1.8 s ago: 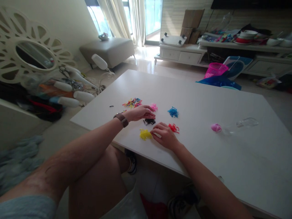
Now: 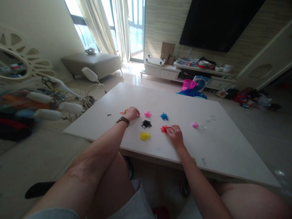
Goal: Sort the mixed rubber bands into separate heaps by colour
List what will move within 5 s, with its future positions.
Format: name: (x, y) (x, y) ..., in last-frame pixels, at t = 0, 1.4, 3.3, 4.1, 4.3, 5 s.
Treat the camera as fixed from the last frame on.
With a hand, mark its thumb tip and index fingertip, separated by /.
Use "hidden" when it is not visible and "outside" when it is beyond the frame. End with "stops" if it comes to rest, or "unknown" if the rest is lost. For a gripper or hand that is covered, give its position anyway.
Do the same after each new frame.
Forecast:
left hand: (138, 117)/(140, 115) (133, 118)/(136, 113) (136, 112)/(135, 111) (134, 114)/(132, 115) stops

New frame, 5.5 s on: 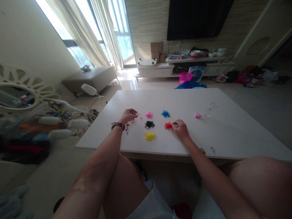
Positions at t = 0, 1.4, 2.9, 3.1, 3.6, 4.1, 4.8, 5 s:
left hand: (139, 117)/(137, 114) (155, 126)/(157, 122) (157, 127)/(158, 126) (156, 127)/(158, 126) (153, 125)/(154, 125) (154, 125)/(155, 125) (158, 126)/(156, 124) (158, 126)/(157, 125)
right hand: (174, 125)/(172, 126) (162, 132)/(158, 129) (161, 134)/(157, 127) (161, 134)/(158, 126) (160, 138)/(156, 130) (160, 137)/(156, 132) (160, 135)/(156, 126) (160, 135)/(156, 126)

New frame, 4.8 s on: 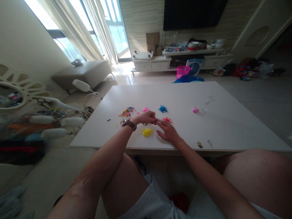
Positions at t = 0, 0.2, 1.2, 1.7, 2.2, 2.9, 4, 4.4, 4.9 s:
red rubber band: (156, 120) (156, 120) (163, 122) hidden hidden hidden hidden hidden hidden
blue rubber band: hidden hidden hidden hidden (156, 118) (157, 120) (168, 113) (162, 112) (160, 110)
left hand: (156, 122)/(153, 120) (156, 122)/(154, 120) (155, 123)/(154, 123) (154, 118)/(154, 119) (157, 118)/(157, 118) (158, 120)/(158, 120) (138, 116)/(139, 115) (139, 113)/(139, 113) (149, 111)/(147, 110)
right hand: (158, 131)/(153, 122) (158, 131)/(153, 122) (164, 124)/(160, 120) (169, 121)/(167, 123) (159, 128)/(155, 120) (158, 129)/(154, 121) (170, 115)/(168, 114) (164, 116)/(162, 115) (160, 113)/(159, 112)

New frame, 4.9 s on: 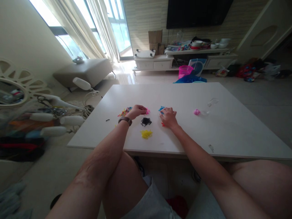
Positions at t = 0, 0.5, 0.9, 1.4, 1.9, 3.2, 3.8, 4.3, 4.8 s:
red rubber band: (147, 112) (152, 114) (169, 115) (171, 121) hidden hidden hidden hidden hidden
left hand: (149, 112)/(147, 111) (153, 114)/(151, 113) (148, 111)/(146, 110) (144, 110)/(142, 110) (128, 107)/(127, 106) unknown
right hand: (160, 114)/(159, 113) (153, 113)/(152, 114) (169, 114)/(168, 115) (172, 119)/(171, 120) stops

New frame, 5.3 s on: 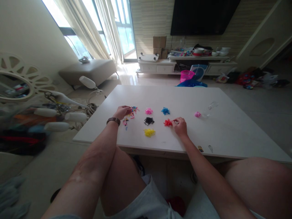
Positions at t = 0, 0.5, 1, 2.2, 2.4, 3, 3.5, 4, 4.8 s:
left hand: (132, 110)/(131, 108) (156, 115)/(155, 114) (162, 117)/(161, 116) (152, 109)/(149, 109) (151, 109)/(147, 109) (150, 110)/(147, 108) (151, 109)/(148, 107) (165, 118)/(163, 115) (145, 102)/(143, 102)
right hand: (174, 122)/(173, 123) (166, 126)/(164, 123) (163, 129)/(159, 121) (169, 116)/(167, 114) (171, 117)/(167, 116) (171, 116)/(168, 119) (171, 116)/(169, 119) (166, 120)/(166, 120) (170, 120)/(170, 122)

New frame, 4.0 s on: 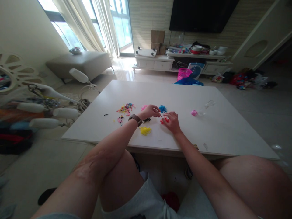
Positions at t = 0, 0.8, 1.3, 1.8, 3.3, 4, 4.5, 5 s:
yellow rubber band: hidden hidden hidden hidden hidden hidden (144, 114) (160, 118)
left hand: (162, 116)/(160, 113) (141, 99)/(140, 99) (127, 107)/(125, 105) (129, 112)/(125, 109) (127, 110)/(125, 108) (127, 113)/(126, 110) (144, 115)/(144, 114) (158, 119)/(159, 117)
right hand: (163, 118)/(163, 117) (167, 118)/(167, 120) (167, 117)/(169, 121) (167, 116)/(168, 120) (167, 116)/(168, 119) (167, 116)/(168, 119) (167, 117)/(166, 119) (162, 119)/(162, 118)

